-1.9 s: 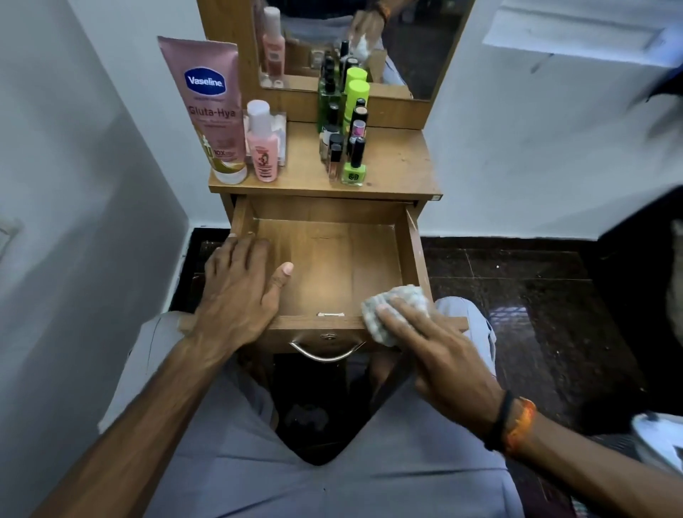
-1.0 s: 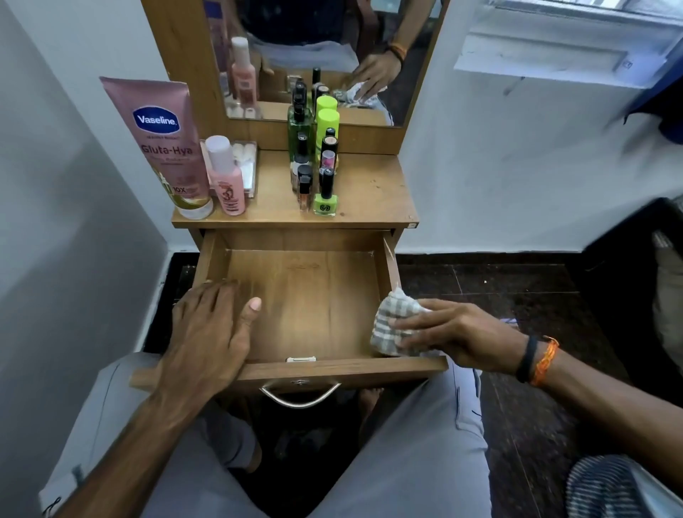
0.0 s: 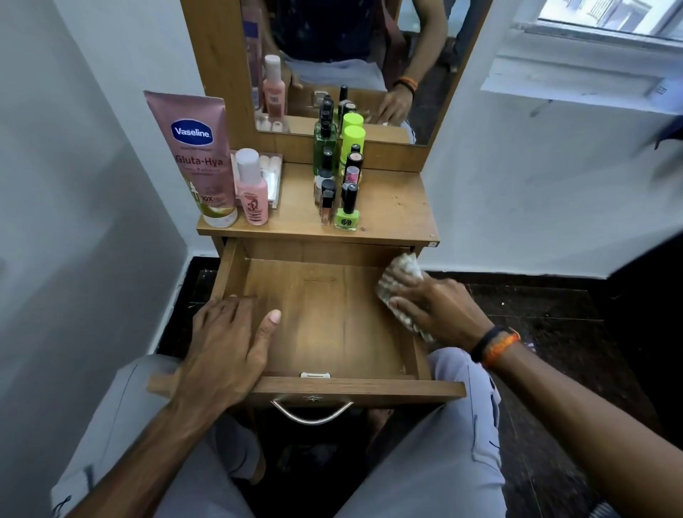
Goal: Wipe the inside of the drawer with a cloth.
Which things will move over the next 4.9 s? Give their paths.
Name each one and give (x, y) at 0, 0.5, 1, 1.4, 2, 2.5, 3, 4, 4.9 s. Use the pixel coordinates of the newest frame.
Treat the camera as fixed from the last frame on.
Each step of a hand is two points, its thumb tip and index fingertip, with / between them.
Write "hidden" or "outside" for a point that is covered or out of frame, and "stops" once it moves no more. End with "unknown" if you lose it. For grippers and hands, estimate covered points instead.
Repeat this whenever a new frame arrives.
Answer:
checked cloth: (401, 284) (402, 298) (399, 267) (413, 343) (397, 349) (420, 269) (399, 284) (367, 277) (415, 190)
left hand: (271, 313)/(259, 312) (272, 315)/(256, 311) (270, 312)/(256, 308) (271, 313)/(255, 311) (272, 312)/(255, 308) (272, 315)/(261, 307) (322, 291)/(319, 284) (358, 245)/(386, 254) (418, 221)/(409, 186)
right hand: (393, 302)/(385, 289) (393, 317)/(398, 285) (395, 277)/(397, 258) (426, 369)/(408, 355) (423, 376)/(404, 372) (431, 292)/(417, 272) (437, 252)/(377, 270) (389, 257)/(390, 239) (424, 207)/(422, 179)

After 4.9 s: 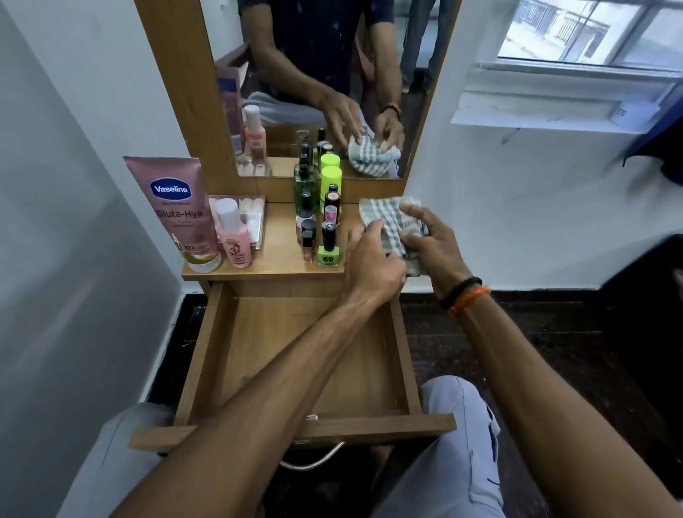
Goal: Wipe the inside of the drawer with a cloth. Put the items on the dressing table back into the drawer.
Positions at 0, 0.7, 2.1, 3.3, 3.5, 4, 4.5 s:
checked cloth: (393, 224) (372, 211) (376, 223) stops
lime green nail polish: (329, 249) (329, 249) (326, 248) (360, 303) (364, 299) (367, 298) (367, 294)
brown nail polish with black cap: (308, 242) (308, 242) (306, 235) (339, 303) (342, 299) (348, 295) (351, 292)
left hand: (397, 255)/(386, 221) (393, 266)/(379, 219) (316, 237)/(298, 230) (344, 312)/(342, 302) (348, 307)/(345, 297) (354, 301)/(347, 291) (353, 297)/(349, 290)
right hand: (403, 239)/(399, 213) (382, 218)/(383, 200) (323, 234)/(331, 219) (366, 292)/(373, 279) (369, 288)/(378, 276) stops

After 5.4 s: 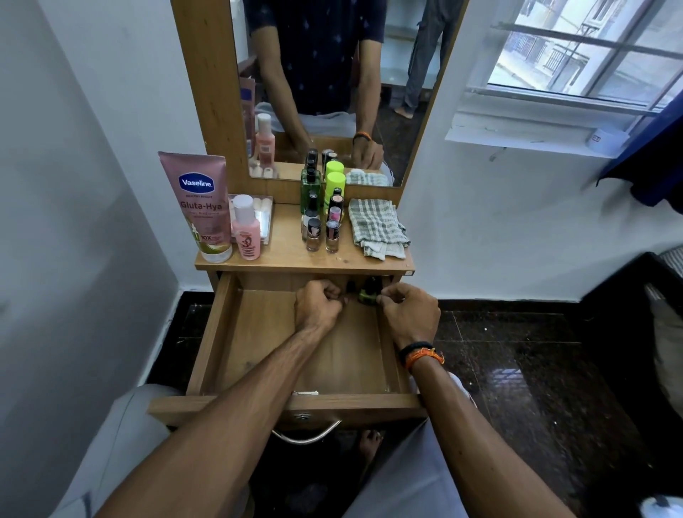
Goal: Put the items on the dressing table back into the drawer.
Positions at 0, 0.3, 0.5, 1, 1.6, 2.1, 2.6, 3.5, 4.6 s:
small glitter nail polish: (332, 238) (332, 238) (332, 238) (331, 233) (378, 285) (379, 299) (374, 298) (371, 304) (371, 305)
copper nail polish with grey cap: (313, 236) (313, 236) (313, 236) (312, 232) (311, 231) (311, 231) (326, 264) (347, 305) (347, 302)
left hand: (345, 298)/(342, 294) (345, 280)/(340, 287) (325, 244)/(321, 250) (318, 235)/(312, 216) (324, 234)/(302, 232) (323, 235)/(303, 230) (335, 270)/(321, 266) (352, 312)/(348, 308) (359, 309)/(350, 304)
right hand: (380, 293)/(382, 291) (363, 271)/(367, 270) (348, 242)/(352, 240) (323, 229)/(338, 220) (375, 275)/(389, 266) (371, 304)/(380, 291) (367, 303)/(376, 291) (368, 307)/(379, 293) (369, 309)/(380, 292)

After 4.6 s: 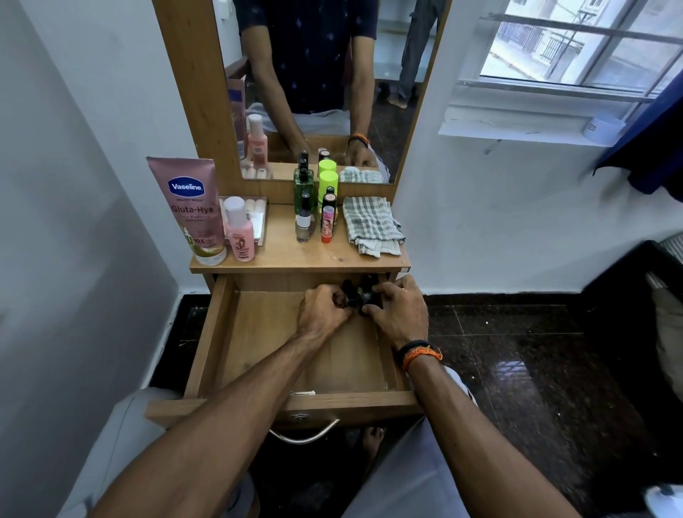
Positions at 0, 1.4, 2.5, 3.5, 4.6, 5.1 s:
pink and red lip balm tube: (327, 223) (329, 222) (369, 312) stops
grey nail polish: (303, 224) (303, 218) (340, 306) (354, 309) stops
left hand: (356, 307)/(347, 302) (309, 221)/(298, 210) (348, 314)/(342, 304) (359, 311)/(351, 302) (319, 240)/(315, 238) (311, 214)/(303, 183)
right hand: (366, 307)/(377, 290) (322, 216)/(338, 203) (367, 309)/(373, 295) (367, 306)/(370, 291) (352, 240)/(354, 238) (324, 207)/(334, 182)

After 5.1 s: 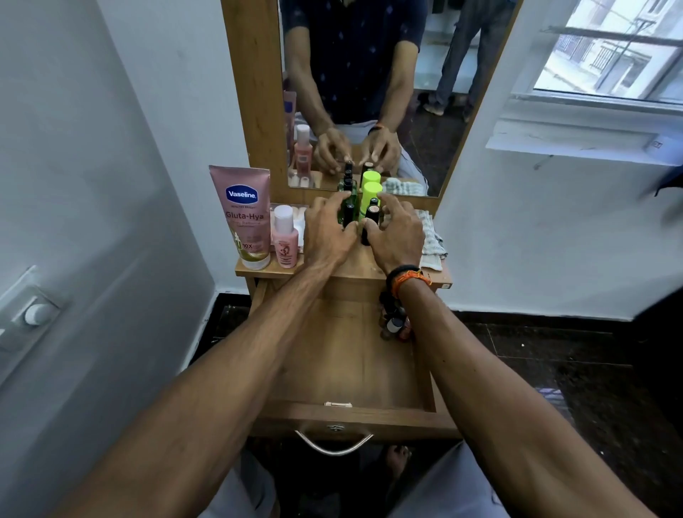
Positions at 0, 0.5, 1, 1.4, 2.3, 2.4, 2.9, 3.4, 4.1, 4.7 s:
black cosmetic tube: (370, 223) (370, 225) (380, 234) (403, 290) (411, 337) stops
beige nail polish: (348, 214) (346, 217) (350, 228) (373, 290) (394, 332) (394, 332) (393, 334) (388, 336) stops
dark blue nail polish: hidden hidden hidden (346, 222) (346, 222) (346, 222) (346, 222) (346, 222) (347, 208) (347, 215)
left hand: (354, 224)/(348, 194) (349, 224)/(351, 200) (354, 227)/(351, 207) (379, 288)/(375, 266) (396, 336)/(394, 317) (397, 334)/(395, 316) (398, 338)/(394, 319) (374, 289)/(373, 283) (345, 220)/(344, 196) (352, 220)/(350, 213)
right hand: (367, 219)/(379, 194) (365, 220)/(375, 204) (376, 226)/(390, 212) (402, 285)/(415, 269) (404, 343)/(412, 325) (404, 342)/(412, 324) (405, 342)/(417, 321) (403, 288)/(408, 282) (372, 207)/(373, 188) (372, 211)/(377, 200)

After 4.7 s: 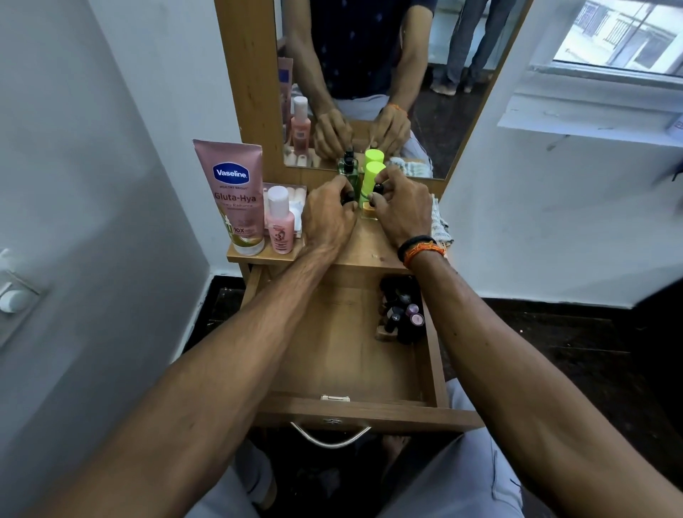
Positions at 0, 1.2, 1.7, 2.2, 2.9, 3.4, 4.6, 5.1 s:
orange nail polish: (371, 203) (405, 342) stops
dark blue nail polish: (348, 198) (378, 328) (381, 344) (388, 345) stops
green glass perfume bottle: (350, 182) (350, 182) (350, 182) (350, 182) (350, 182) (350, 182) (351, 186) (355, 216)
neon yellow bottle: (371, 179) (371, 179) (371, 179) (371, 179) (371, 179) (371, 179) (370, 189) (375, 211)
left hand: (353, 204)/(351, 195) (386, 325)/(382, 313) (393, 341)/(389, 324) (395, 343)/(395, 327) (388, 329)/(382, 326) (379, 244)/(369, 230) (350, 191)/(350, 174) (359, 205)/(352, 195)
right hand: (374, 194)/(381, 182) (409, 329)/(418, 320) (407, 344)/(413, 332) (408, 344)/(414, 330) (414, 327)/(420, 321) (404, 243)/(405, 230) (363, 185)/(377, 167) (369, 203)/(385, 184)

